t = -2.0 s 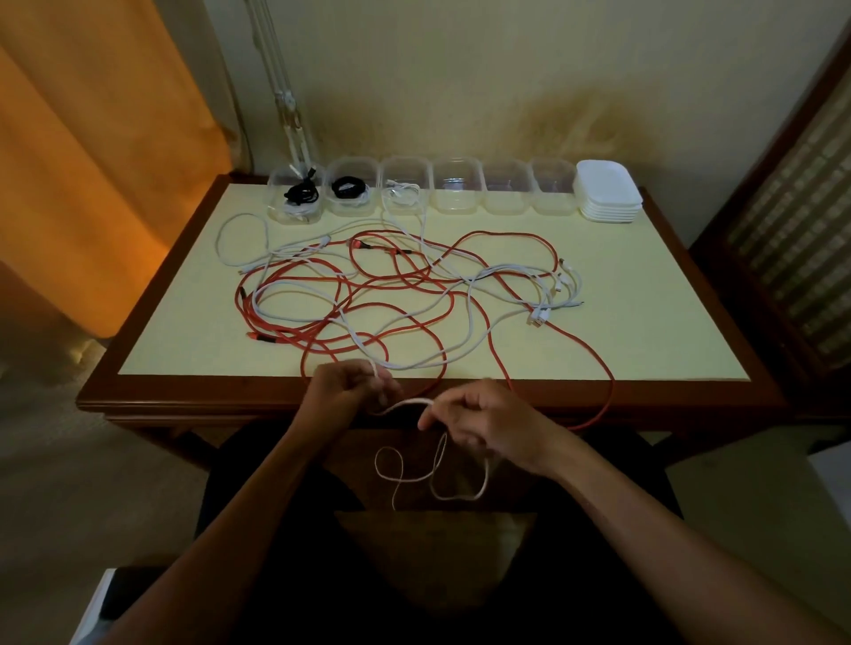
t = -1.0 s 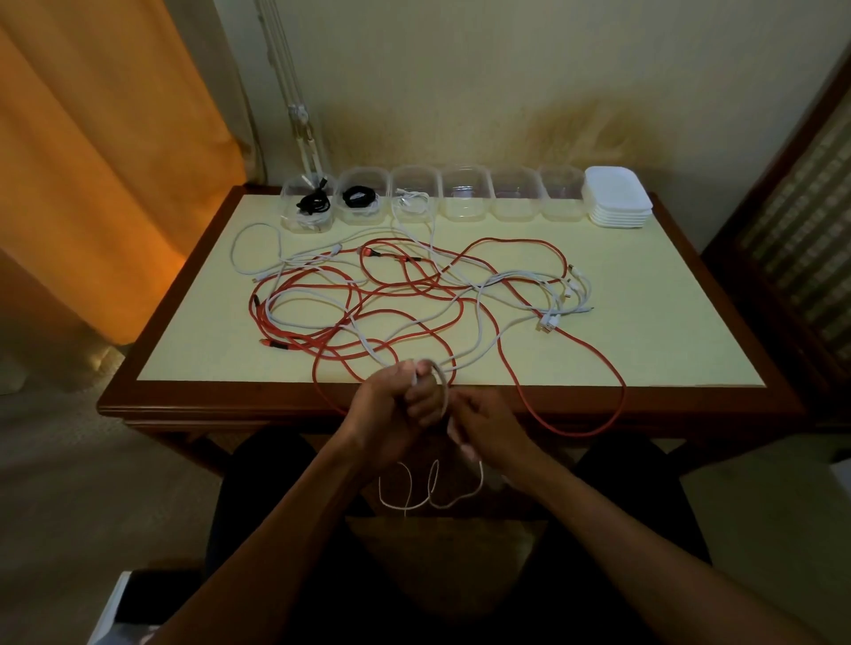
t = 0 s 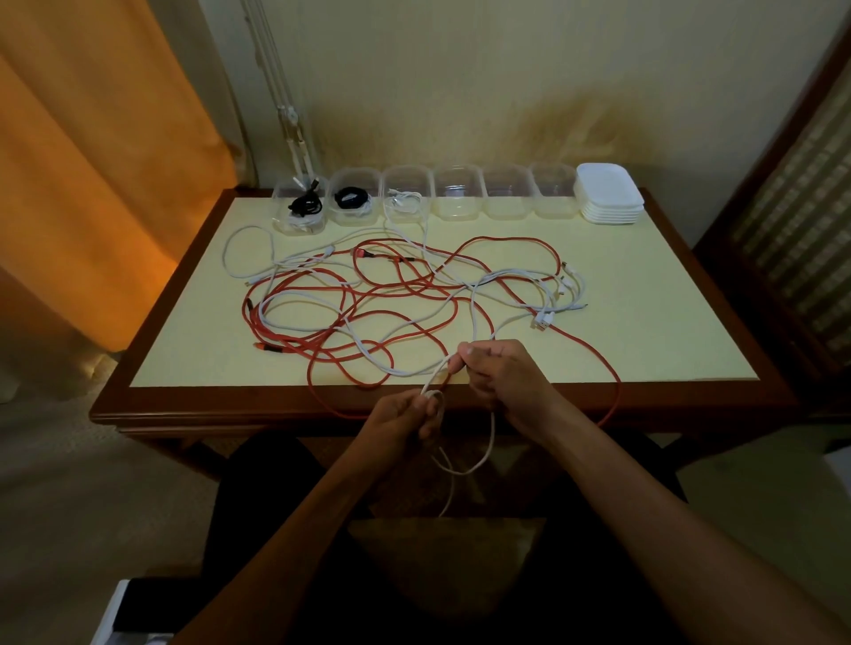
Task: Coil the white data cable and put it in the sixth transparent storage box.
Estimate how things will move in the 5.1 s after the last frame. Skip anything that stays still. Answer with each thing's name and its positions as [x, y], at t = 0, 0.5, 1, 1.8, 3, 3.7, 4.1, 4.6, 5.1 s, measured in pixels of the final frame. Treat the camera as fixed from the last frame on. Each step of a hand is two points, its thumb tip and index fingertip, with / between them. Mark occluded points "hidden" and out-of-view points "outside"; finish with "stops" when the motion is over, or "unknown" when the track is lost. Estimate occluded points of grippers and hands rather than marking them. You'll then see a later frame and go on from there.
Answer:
white data cable: [431, 391] [382, 380] [430, 416] [435, 387] [449, 378] [459, 400] [430, 413] [455, 401] [423, 418]
left hand: [429, 395]/[437, 418] [371, 351]/[401, 371] [422, 396]/[423, 435] [427, 386]/[453, 406] [445, 364]/[462, 397] [439, 365]/[439, 398] [428, 363]/[437, 398] [443, 369]/[438, 411] [420, 372]/[435, 388]
right hand: [464, 343]/[448, 370] [420, 488]/[404, 480] [468, 352]/[455, 377] [466, 338]/[451, 360] [466, 365]/[449, 391] [458, 357]/[466, 389] [440, 417]/[429, 442] [461, 362]/[459, 388] [432, 427]/[427, 442]

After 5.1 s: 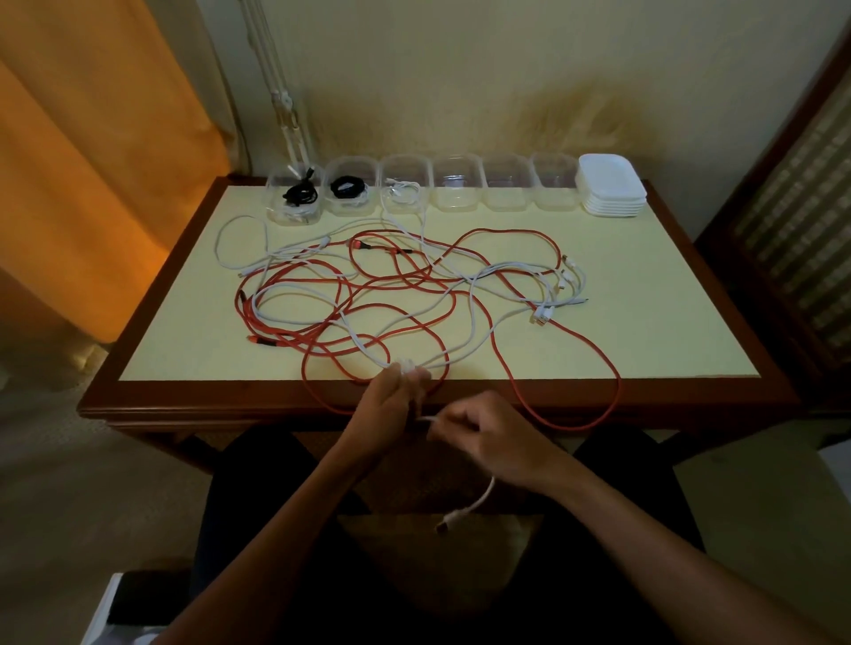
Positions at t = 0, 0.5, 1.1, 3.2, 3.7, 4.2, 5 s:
white data cable: [420, 415] [421, 426] [440, 400] [430, 434] [433, 419] [446, 443] [454, 427]
left hand: [417, 368]/[433, 384] [426, 361]/[432, 413] [418, 373]/[442, 392] [415, 405]/[416, 424] [408, 384]/[428, 417] [444, 410]/[432, 418] [455, 412]/[449, 427]
right hand: [429, 425]/[424, 440] [431, 403]/[428, 418] [459, 377]/[448, 397] [460, 420]/[447, 403] [458, 411]/[452, 409] [451, 425]/[438, 412] [455, 433]/[444, 409]

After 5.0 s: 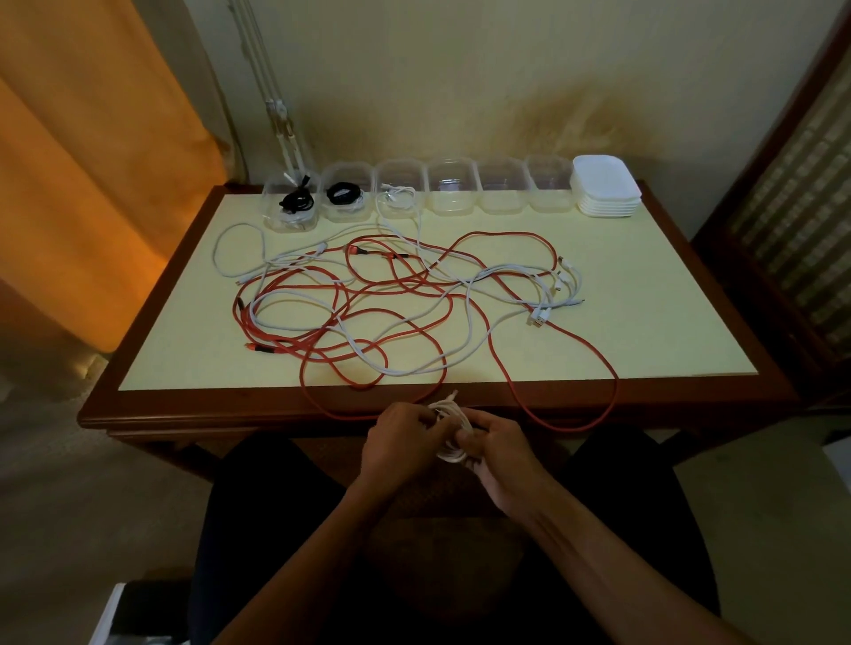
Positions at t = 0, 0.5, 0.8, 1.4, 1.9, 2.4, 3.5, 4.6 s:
white data cable: [452, 431] [460, 411] [446, 405] [439, 426] [428, 415] [432, 301] [398, 202] [400, 195]
left hand: [452, 415]/[448, 431] [410, 409]/[423, 410] [414, 417]/[425, 412] [428, 424]/[440, 406] [420, 392]/[424, 392] [399, 278]/[399, 279] [383, 249]/[372, 230] [378, 244]/[371, 234]
right hand: [454, 437]/[442, 413] [468, 417]/[457, 407] [462, 408]/[447, 396] [457, 410]/[452, 418] [443, 404]/[441, 411] [453, 286]/[448, 295] [397, 183]/[393, 184] [432, 258]/[445, 267]

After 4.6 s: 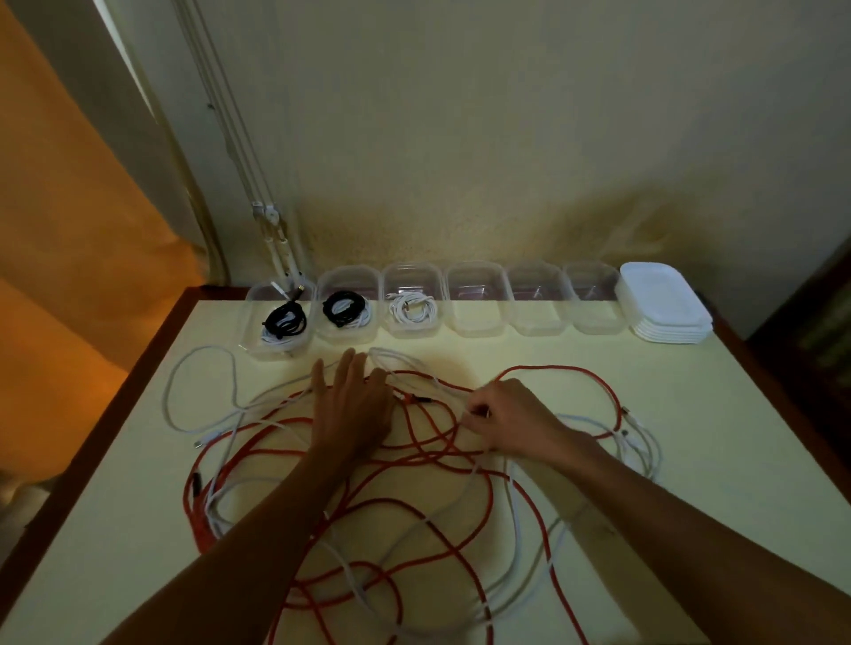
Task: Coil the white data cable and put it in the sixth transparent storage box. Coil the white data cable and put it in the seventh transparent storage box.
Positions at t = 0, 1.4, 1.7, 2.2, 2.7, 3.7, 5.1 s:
white data cable: [471, 411] [617, 403] [655, 428] outside [678, 453] [533, 589] outside
left hand: [388, 390]/[378, 370] [458, 394]/[485, 400] [520, 509]/[499, 528] [478, 602]/[463, 520] [395, 500]/[441, 544] [399, 581]/[440, 595] [471, 567]/[484, 582]
right hand: [462, 419]/[480, 433] [806, 362]/[833, 377] [796, 399]/outside [807, 451]/[792, 496] [792, 594]/[703, 575] [704, 582]/[677, 543] outside

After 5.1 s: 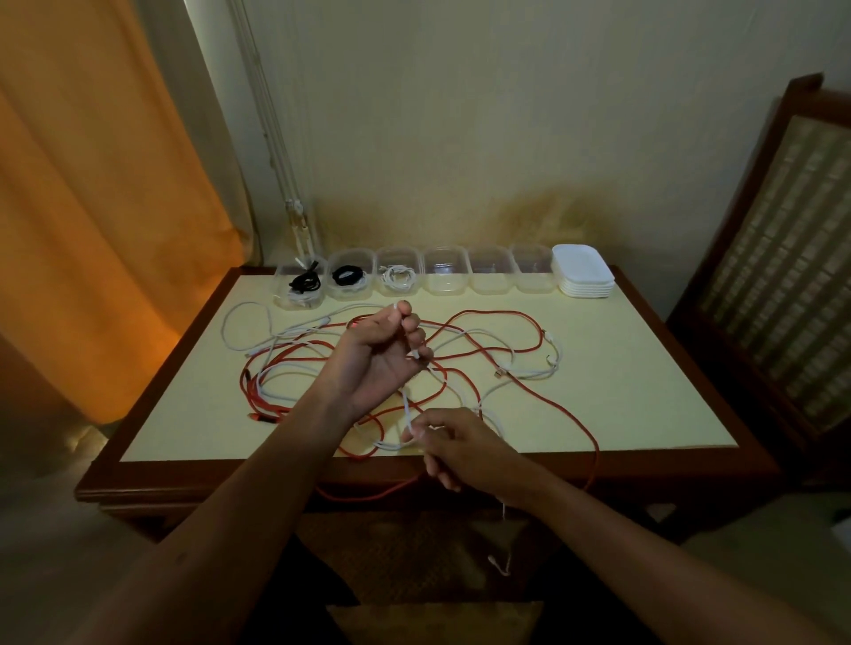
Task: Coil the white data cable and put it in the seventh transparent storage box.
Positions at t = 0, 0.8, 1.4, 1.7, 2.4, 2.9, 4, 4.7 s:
white data cable: [407, 403] [425, 380] [446, 393] [455, 392] [421, 390] [432, 395] [409, 411] [412, 444]
left hand: [406, 321]/[408, 314] [417, 394]/[435, 395] [437, 403]/[439, 424] [447, 379]/[441, 404] [416, 351]/[429, 362] [420, 387]/[437, 413] [373, 362]/[414, 383] [416, 409]/[436, 455]
right hand: [415, 425]/[403, 440] [449, 356]/[434, 377] [455, 370]/[458, 387] [466, 365]/[466, 387] [434, 419]/[416, 432] [447, 381]/[438, 385] [434, 422]/[422, 437] [430, 410]/[417, 433]

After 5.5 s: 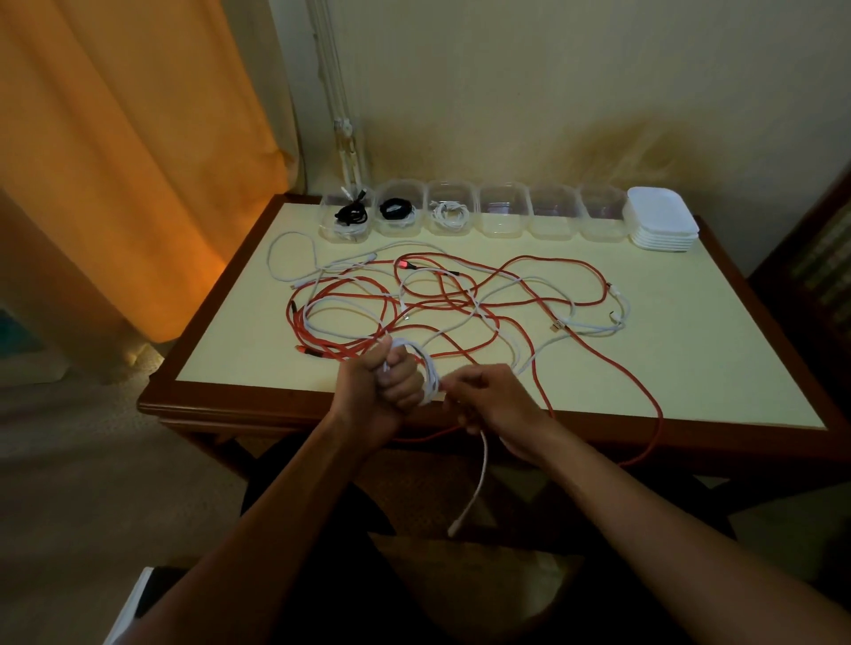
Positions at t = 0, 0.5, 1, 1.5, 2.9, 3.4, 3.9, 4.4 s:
white data cable: [423, 371] [407, 380] [430, 387] [436, 391] [444, 392] [443, 384] [436, 387] [433, 398]
left hand: [392, 338]/[394, 361] [403, 360]/[421, 347] [420, 360]/[411, 378] [425, 354]/[438, 382] [450, 396]/[434, 364] [418, 356]/[434, 370] [430, 367]/[416, 364] [420, 398]/[416, 364]
right hand: [443, 377]/[434, 389] [432, 415]/[433, 428] [444, 363]/[435, 341] [445, 370]/[440, 360] [457, 391]/[450, 356] [443, 364]/[461, 356] [449, 375]/[445, 380] [473, 386]/[459, 394]

